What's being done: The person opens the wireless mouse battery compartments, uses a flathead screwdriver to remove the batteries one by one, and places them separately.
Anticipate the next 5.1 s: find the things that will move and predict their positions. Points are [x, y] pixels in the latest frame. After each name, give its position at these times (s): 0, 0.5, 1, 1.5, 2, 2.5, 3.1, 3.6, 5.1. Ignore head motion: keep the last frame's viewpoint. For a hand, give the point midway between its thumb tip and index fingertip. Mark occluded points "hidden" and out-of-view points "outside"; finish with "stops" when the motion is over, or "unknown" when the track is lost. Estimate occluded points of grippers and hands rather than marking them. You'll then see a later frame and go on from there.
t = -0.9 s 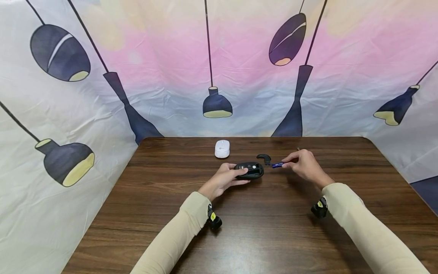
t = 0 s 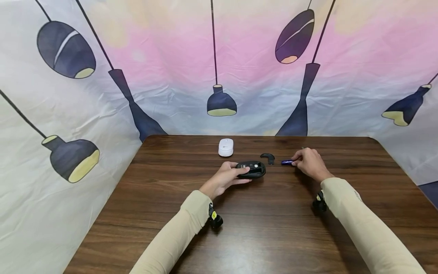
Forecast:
left hand: [243, 168] [243, 168] [243, 167] [245, 167] [246, 165] [249, 167] [247, 165] [243, 166] [212, 151]
right hand: [288, 162] [289, 163] [290, 163] [289, 163] [290, 163] [290, 164] [290, 163] [274, 160] [221, 155]

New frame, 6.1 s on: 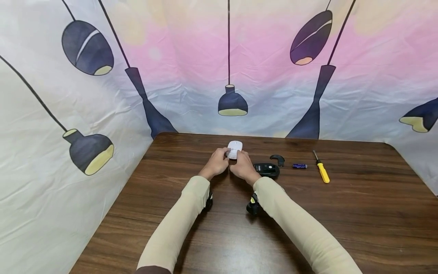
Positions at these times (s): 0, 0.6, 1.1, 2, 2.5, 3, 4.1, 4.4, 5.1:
white wireless mouse: [234, 150] [233, 153] [232, 157] [232, 169] [234, 177] [237, 186] [252, 196] [257, 197] [265, 198]
left hand: [224, 152] [222, 153] [220, 157] [222, 171] [225, 181] [228, 191] [242, 201] [247, 202] [255, 203]
right hand: [230, 157] [227, 158] [226, 165] [228, 176] [232, 182] [234, 188] [250, 196] [256, 197] [264, 196]

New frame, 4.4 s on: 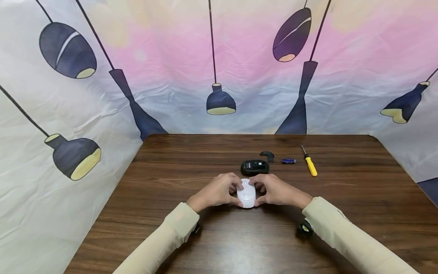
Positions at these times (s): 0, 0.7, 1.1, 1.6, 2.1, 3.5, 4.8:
white wireless mouse: [246, 193] [254, 194] [255, 193] [256, 192] [257, 190] [258, 182] [257, 186]
left hand: [238, 199] [245, 199] [248, 198] [247, 196] [249, 194] [252, 180] [250, 173]
right hand: [246, 194] [254, 193] [255, 193] [256, 191] [254, 192] [254, 180] [254, 177]

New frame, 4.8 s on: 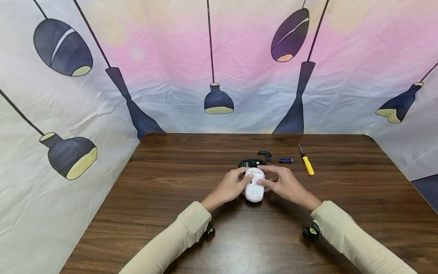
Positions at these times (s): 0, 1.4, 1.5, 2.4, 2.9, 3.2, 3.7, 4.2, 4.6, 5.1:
white battery cover: [257, 174] [258, 174] [258, 174] [259, 169] [264, 164] [271, 165] [278, 178] stops
left hand: [248, 172] [251, 183] [251, 183] [250, 183] [250, 185] [250, 188] [249, 185] [249, 183] stops
right hand: [252, 176] [253, 177] [253, 177] [256, 171] [261, 165] [268, 165] [273, 177] [274, 176] [274, 176] [281, 167]

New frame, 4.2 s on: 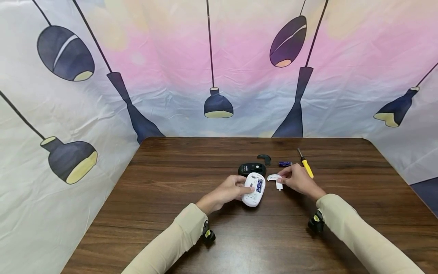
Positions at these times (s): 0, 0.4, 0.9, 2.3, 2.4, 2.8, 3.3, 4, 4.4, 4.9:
white wireless mouse: [254, 190] [254, 189] [252, 187] [251, 183] [250, 183] stops
yellow-handled screwdriver: [305, 164] [305, 164] hidden [305, 163] [306, 163] [308, 158] [301, 154] [288, 163] [285, 170] [282, 172]
left hand: [248, 187] [248, 187] [248, 184] [247, 184] [247, 184] [245, 182] [244, 179] stops
right hand: [273, 179] [274, 179] [280, 170] [305, 176] [307, 175] [312, 165] [308, 159] [296, 164] [290, 168] [284, 170]

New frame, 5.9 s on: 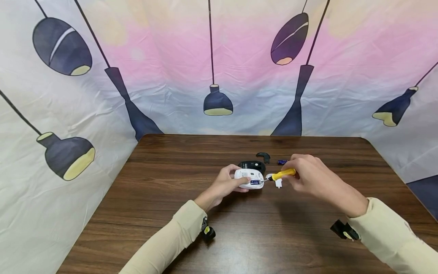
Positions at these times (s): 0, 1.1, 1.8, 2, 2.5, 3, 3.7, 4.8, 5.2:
yellow-handled screwdriver: [278, 176] [285, 174] [286, 177] [285, 178] [286, 180] [285, 181] [285, 179] [311, 164] [313, 170]
right hand: [277, 177] [290, 172] [292, 177] [291, 179] [289, 182] [287, 183] [288, 181] [313, 174] [313, 180]

